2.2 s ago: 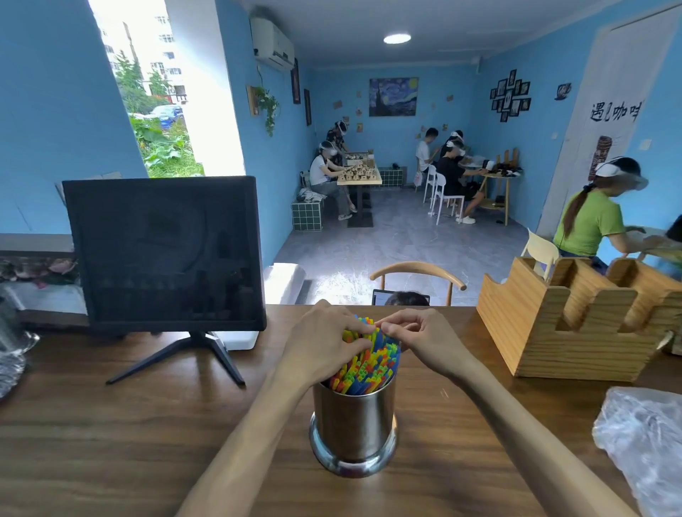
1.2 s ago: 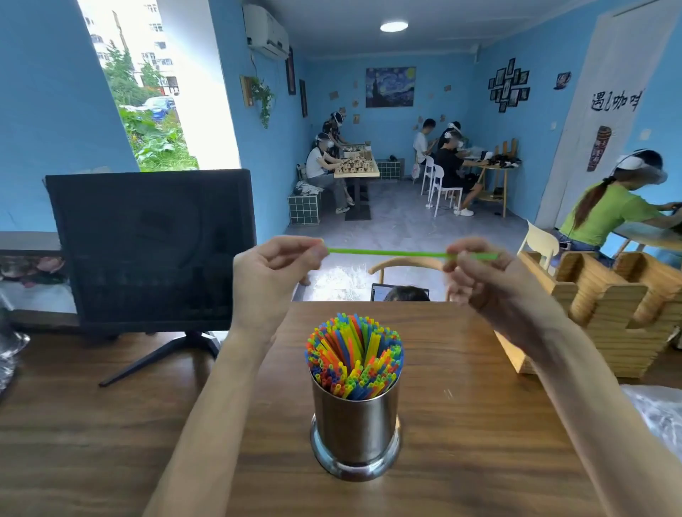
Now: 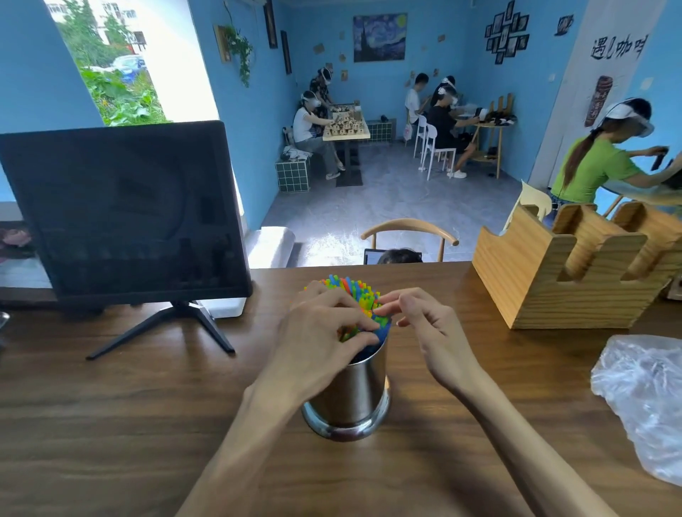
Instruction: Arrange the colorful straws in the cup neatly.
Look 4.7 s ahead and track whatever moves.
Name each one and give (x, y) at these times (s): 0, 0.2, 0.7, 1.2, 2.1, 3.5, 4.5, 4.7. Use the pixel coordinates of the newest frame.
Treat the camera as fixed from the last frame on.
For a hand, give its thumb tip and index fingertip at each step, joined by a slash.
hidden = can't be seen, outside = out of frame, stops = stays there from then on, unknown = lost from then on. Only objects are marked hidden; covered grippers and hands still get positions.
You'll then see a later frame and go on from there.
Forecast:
orange-red straw: hidden hidden hidden hidden hidden (321, 259) (330, 326) (335, 332)
left hand: (377, 335)/(375, 328) (346, 332)/(346, 324) (332, 349)/(332, 333) (322, 291)/(324, 277) (299, 324)/(309, 312) (238, 212)/(226, 211) (299, 284)/(303, 284) (314, 278)/(319, 276)
right hand: (406, 292)/(377, 311) (400, 306)/(373, 323) (348, 356)/(351, 334) (326, 333)/(323, 308) (348, 336)/(345, 331) (371, 294)/(382, 293) (327, 306)/(339, 306) (341, 299)/(350, 309)

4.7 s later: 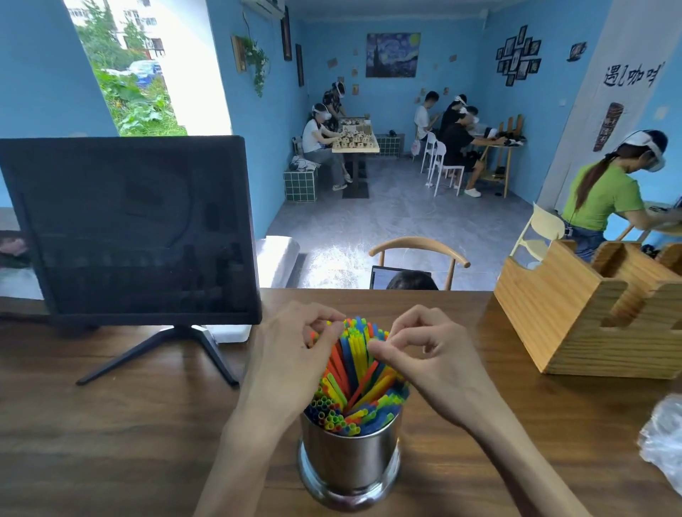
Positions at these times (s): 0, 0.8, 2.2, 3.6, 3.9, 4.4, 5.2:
small bunch of yellow straws: hidden hidden hidden (362, 365) (362, 368) (368, 373) (346, 321)
left hand: (339, 319)/(344, 317) (359, 354)/(356, 349) (347, 350)/(329, 340) (358, 338)/(366, 333) (364, 350)/(354, 347) (368, 363)/(370, 352) (322, 278)/(323, 262)
right hand: (370, 347)/(379, 359) (384, 322)/(375, 325) (505, 249)/(466, 253) (437, 304)/(390, 328) (429, 306)/(387, 319) (365, 356)/(371, 371) (354, 348)/(354, 339)

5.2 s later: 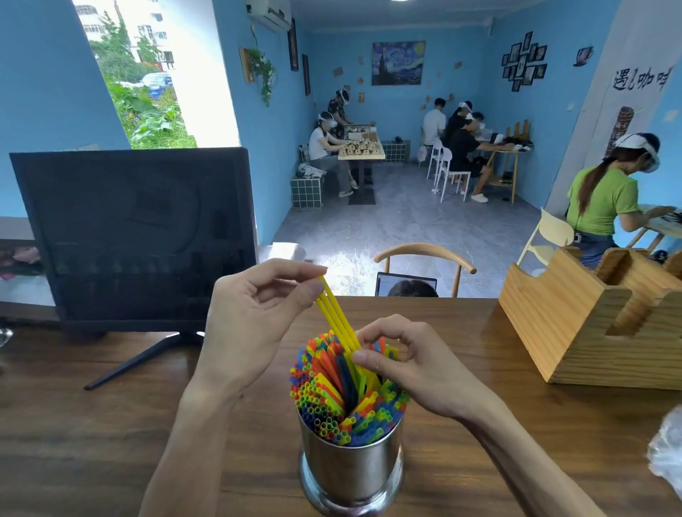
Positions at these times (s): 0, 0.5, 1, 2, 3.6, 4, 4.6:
small bunch of yellow straws: (344, 329) (340, 296) (418, 274) hidden hidden hidden hidden
green straw: hidden hidden hidden hidden hidden (344, 360) (346, 284)
left hand: (319, 287)/(320, 271) (284, 279)/(282, 265) (338, 340)/(334, 317) (408, 428)/(400, 388) (381, 399)/(378, 374) (192, 0)/outside (261, 247)/(217, 216)
right hand: (353, 356)/(353, 347) (386, 318)/(385, 310) (431, 236)/(435, 209) (389, 358)/(388, 355) (385, 368)/(376, 342) (345, 393)/(342, 386) (427, 313)/(426, 306)

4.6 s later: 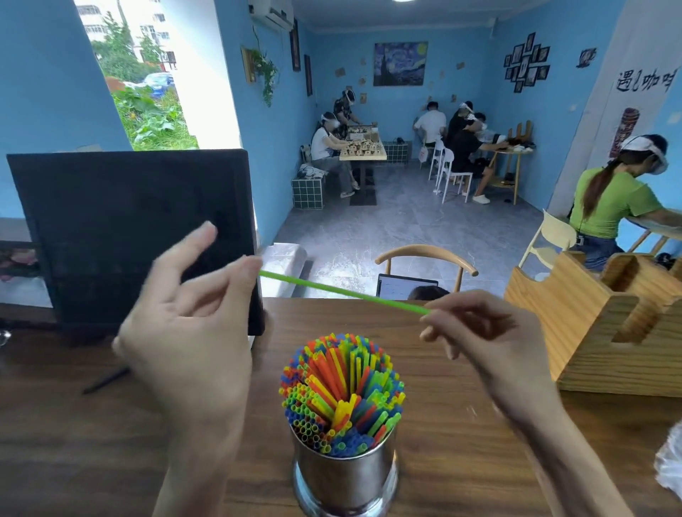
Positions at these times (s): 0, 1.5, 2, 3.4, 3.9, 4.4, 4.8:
yellow straw: hidden (345, 324) (328, 279) hidden hidden hidden hidden
yellow straw: hidden hidden hidden hidden hidden (351, 348) (342, 331)
left hand: (259, 254)/(213, 222) (341, 288)/(345, 289) (231, 249)/(224, 240) (328, 320)/(338, 316) (359, 333)/(361, 319) (345, 315)/(343, 301) (332, 297)/(327, 282)
right hand: (430, 322)/(429, 314) (341, 341)/(332, 307) (424, 299)/(415, 292) (352, 339)/(363, 347) (354, 326)/(359, 336) (357, 342)/(355, 345) (344, 355)/(343, 352)

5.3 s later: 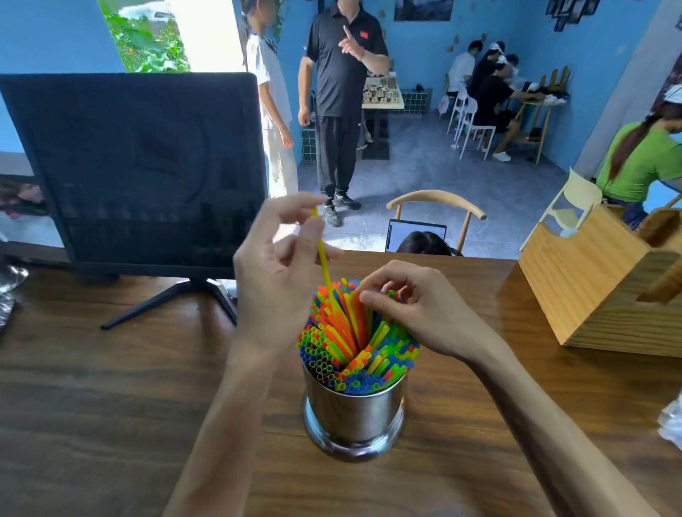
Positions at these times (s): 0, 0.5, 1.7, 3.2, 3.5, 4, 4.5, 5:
blue straw: hidden hidden (376, 301) (375, 316) (350, 273) (317, 224) (421, 272) hidden
left hand: (314, 215)/(317, 200) (362, 294)/(361, 294) (374, 288)/(372, 284) (374, 291)/(377, 282) (324, 229)/(331, 218) (219, 191)/(218, 178) (346, 293)/(348, 282) (333, 265)/(340, 265)
right hand: (362, 293)/(360, 294) (372, 292)/(372, 296) (376, 300)/(379, 275) (366, 304)/(372, 297) (369, 305)/(368, 295) (398, 264)/(402, 257) (458, 197)/(478, 189) (392, 258)/(382, 281)

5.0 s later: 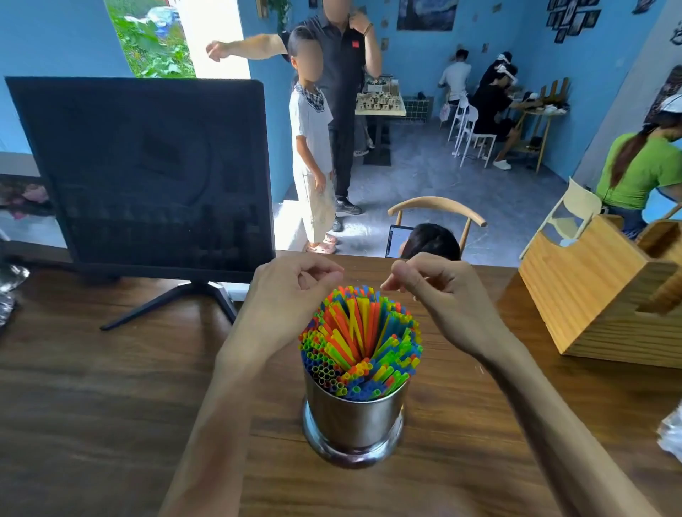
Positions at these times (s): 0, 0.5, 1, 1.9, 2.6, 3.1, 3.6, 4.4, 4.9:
yellow straw: hidden hidden hidden (361, 302) (355, 282) (377, 219) (404, 286) hidden hidden
left hand: (336, 270)/(343, 271) (347, 281)/(352, 285) (350, 284)/(354, 290) (277, 202)/(285, 208) (350, 246)/(348, 245) (284, 207)/(283, 206) (334, 272)/(346, 275) (370, 288)/(380, 285) (366, 300)/(376, 294)
right hand: (395, 265)/(384, 287) (396, 274)/(386, 287) (396, 279)/(386, 291) (455, 227)/(433, 233) (375, 303)/(375, 291) (433, 232)/(413, 232) (409, 247)/(420, 236) (430, 250)/(402, 282) (425, 255)/(399, 287)

